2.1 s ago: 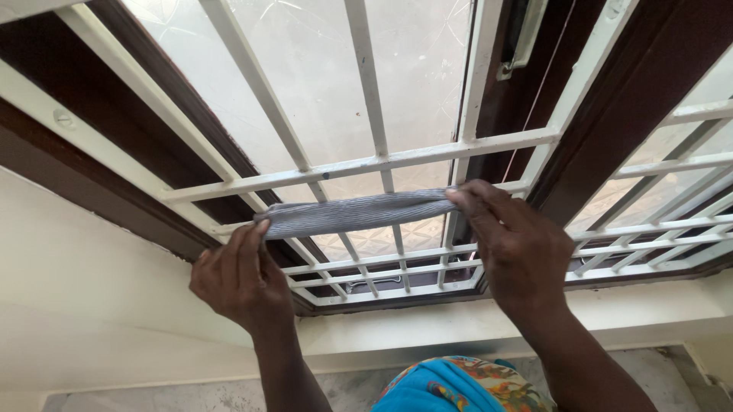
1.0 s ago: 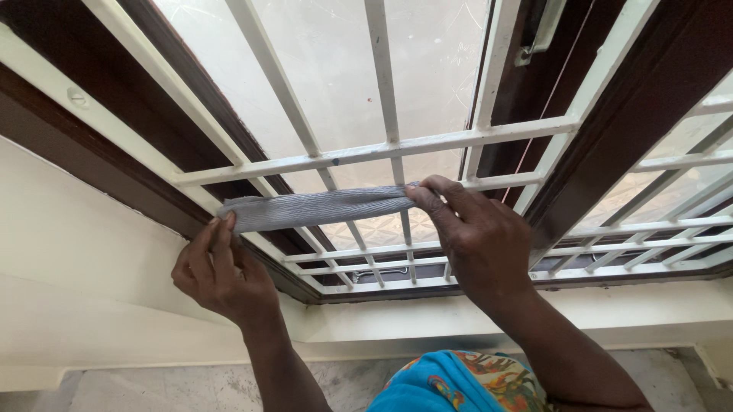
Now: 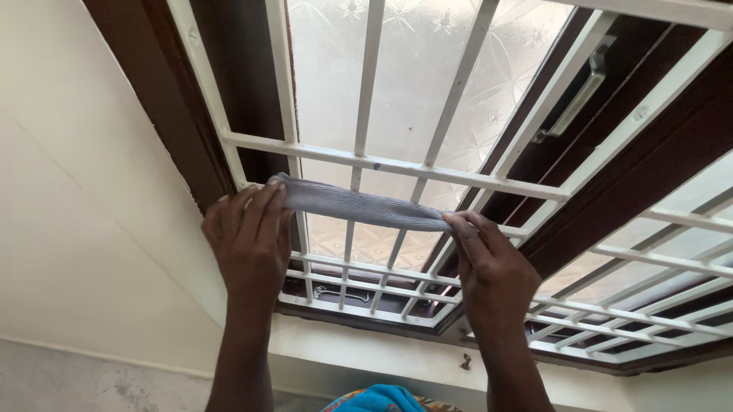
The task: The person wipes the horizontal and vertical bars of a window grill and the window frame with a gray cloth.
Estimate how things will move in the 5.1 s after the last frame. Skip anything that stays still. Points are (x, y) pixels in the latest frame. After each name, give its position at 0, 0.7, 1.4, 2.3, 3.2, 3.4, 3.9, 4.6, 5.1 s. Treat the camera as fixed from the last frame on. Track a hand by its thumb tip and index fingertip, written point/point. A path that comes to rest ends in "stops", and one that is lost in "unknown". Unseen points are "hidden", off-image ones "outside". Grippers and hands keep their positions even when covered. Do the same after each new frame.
gray folded cloth: (362, 206) (314, 202) (334, 203) (308, 205) (361, 276) (336, 273) (356, 283) (320, 280) (362, 302)
left hand: (287, 208)/(276, 188) (234, 205)/(240, 184) (259, 208)/(262, 186) (241, 208)/(243, 188) (299, 286)/(310, 264) (276, 282)/(285, 260) (290, 287)/(296, 268) (256, 284)/(263, 266) (308, 310)/(312, 293)
right hand: (447, 235)/(446, 215) (410, 225)/(406, 209) (428, 223)/(426, 206) (405, 229)/(402, 211) (429, 291)/(428, 278) (405, 290)/(400, 274) (422, 301)/(416, 284) (386, 297)/(379, 283) (425, 317)/(419, 300)

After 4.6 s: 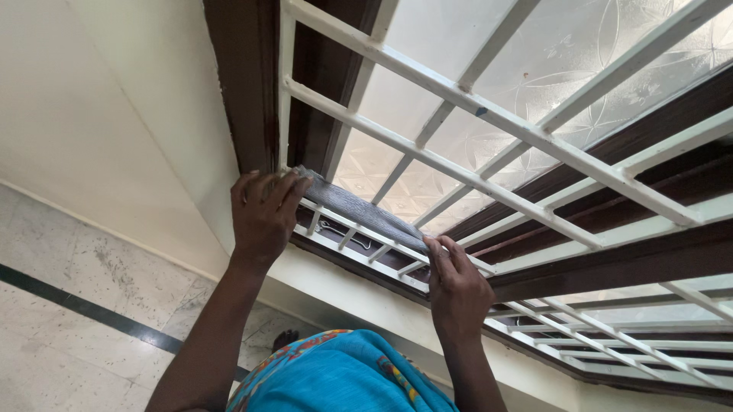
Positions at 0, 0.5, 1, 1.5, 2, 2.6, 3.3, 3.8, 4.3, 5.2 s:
gray folded cloth: (363, 213) (392, 246) (355, 230) (380, 242) (368, 239) (358, 228) (403, 229) (354, 207) (411, 236) (439, 230)
left hand: (287, 192)/(302, 175) (332, 235)/(342, 220) (285, 217)/(299, 200) (318, 228)/(331, 211) (300, 224)/(313, 208) (290, 218)/(306, 200) (328, 214)/(340, 195) (278, 188)/(290, 172) (339, 219)/(352, 200) (351, 210)/(367, 190)
right hand: (430, 254)/(428, 237) (451, 280)/(451, 262) (417, 267)/(409, 247) (439, 279)/(437, 263) (426, 277)/(423, 259) (421, 265)/(419, 249) (476, 271)/(475, 249) (432, 252)/(424, 229) (482, 279)/(484, 262) (529, 276)/(530, 263)

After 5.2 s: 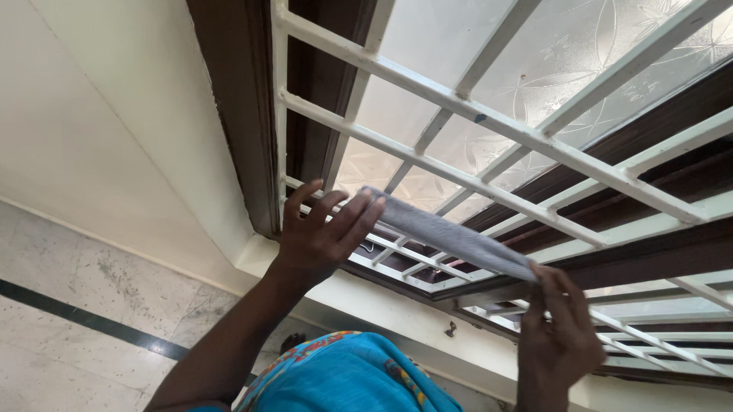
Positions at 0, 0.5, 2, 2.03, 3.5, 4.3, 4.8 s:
gray folded cloth: (448, 236) (460, 171) (572, 185) (591, 182) (598, 143) (590, 150) (546, 117)
left hand: (361, 218)/(376, 198) (357, 147)/(372, 127) (436, 147)/(453, 123) (444, 142)/(463, 117) (471, 84)/(478, 67) (481, 105)/(491, 65) (450, 80)/(471, 59)
right hand: (539, 280)/(540, 267) (568, 234)/(569, 214) (709, 266)/(719, 243) (719, 264)/(728, 240) (721, 214)/(728, 207) (676, 218)/(712, 203) (674, 196)/(690, 181)

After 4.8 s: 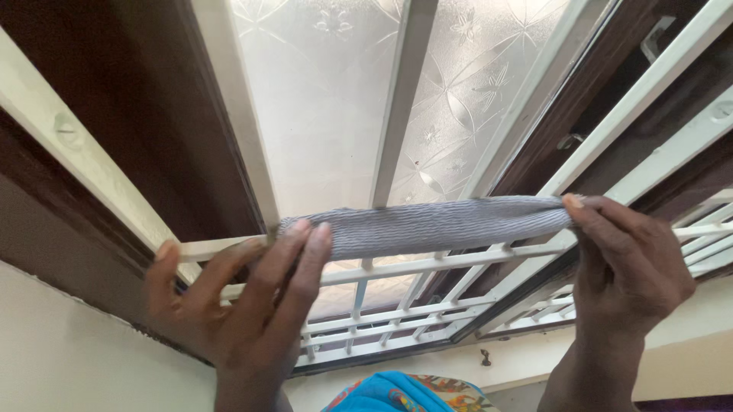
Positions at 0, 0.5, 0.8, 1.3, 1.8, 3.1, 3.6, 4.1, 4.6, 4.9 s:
gray folded cloth: (426, 228) (382, 227) (499, 221) (391, 242) (517, 245) (409, 287) (404, 289) (443, 290) (356, 308) (450, 286)
left hand: (324, 258)/(329, 238) (234, 271)/(246, 246) (377, 252)/(387, 232) (216, 293)/(238, 266) (395, 273)/(401, 254) (298, 316)/(300, 302) (291, 319)/(297, 301) (325, 330)/(339, 305) (232, 334)/(231, 320) (342, 317)/(350, 299)
right hand: (573, 219)/(574, 203) (520, 221)/(519, 202) (632, 212)/(634, 197) (541, 240)/(534, 220) (649, 226)/(649, 221) (530, 284)/(518, 262) (516, 288)/(501, 267) (540, 290)/(537, 274) (479, 306)/(462, 283) (555, 279)/(545, 262)

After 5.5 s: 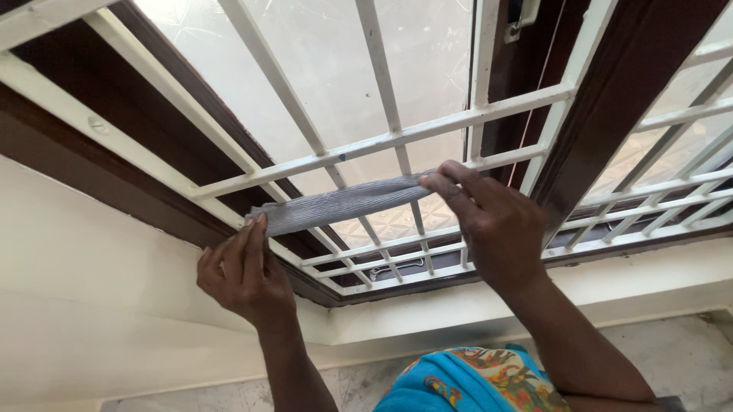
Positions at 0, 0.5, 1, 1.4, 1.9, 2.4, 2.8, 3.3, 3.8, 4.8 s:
gray folded cloth: (341, 204) (369, 200) (354, 147) (398, 137) (386, 141) (310, 160) (396, 134) (290, 164) (406, 133) (354, 151)
left hand: (265, 228)/(261, 220) (287, 224)/(287, 214) (250, 182)/(245, 170) (289, 184)/(289, 169) (281, 181)/(280, 166) (203, 202)/(204, 183) (289, 184)/(289, 164) (189, 206)/(189, 192) (298, 181)/(300, 160) (253, 189)/(247, 174)
right hand: (456, 192)/(430, 176) (479, 184)/(465, 168) (476, 125)/(459, 110) (535, 99)/(520, 89) (518, 107)/(500, 100) (443, 133)/(421, 121) (522, 96)/(508, 95) (419, 138)/(395, 128) (535, 95)/(521, 92) (478, 114)/(463, 115)

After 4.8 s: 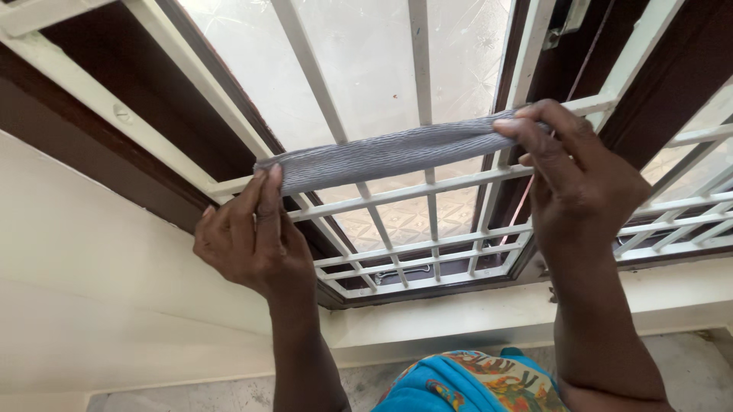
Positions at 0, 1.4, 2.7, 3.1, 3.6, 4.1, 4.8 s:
gray folded cloth: (387, 154) (444, 133) (436, 162) (371, 198) (429, 197) (362, 206) (437, 194)
left hand: (280, 187)/(276, 172) (328, 179)/(328, 153) (324, 193)/(333, 173) (285, 236)/(284, 215) (335, 224)/(342, 204) (281, 234)/(277, 216) (346, 228)/(347, 204)
right hand: (517, 125)/(501, 126) (597, 100)/(576, 95) (584, 135)/(571, 129) (490, 178)/(469, 166) (544, 185)/(530, 175) (481, 188)/(459, 175) (559, 182)/(549, 167)

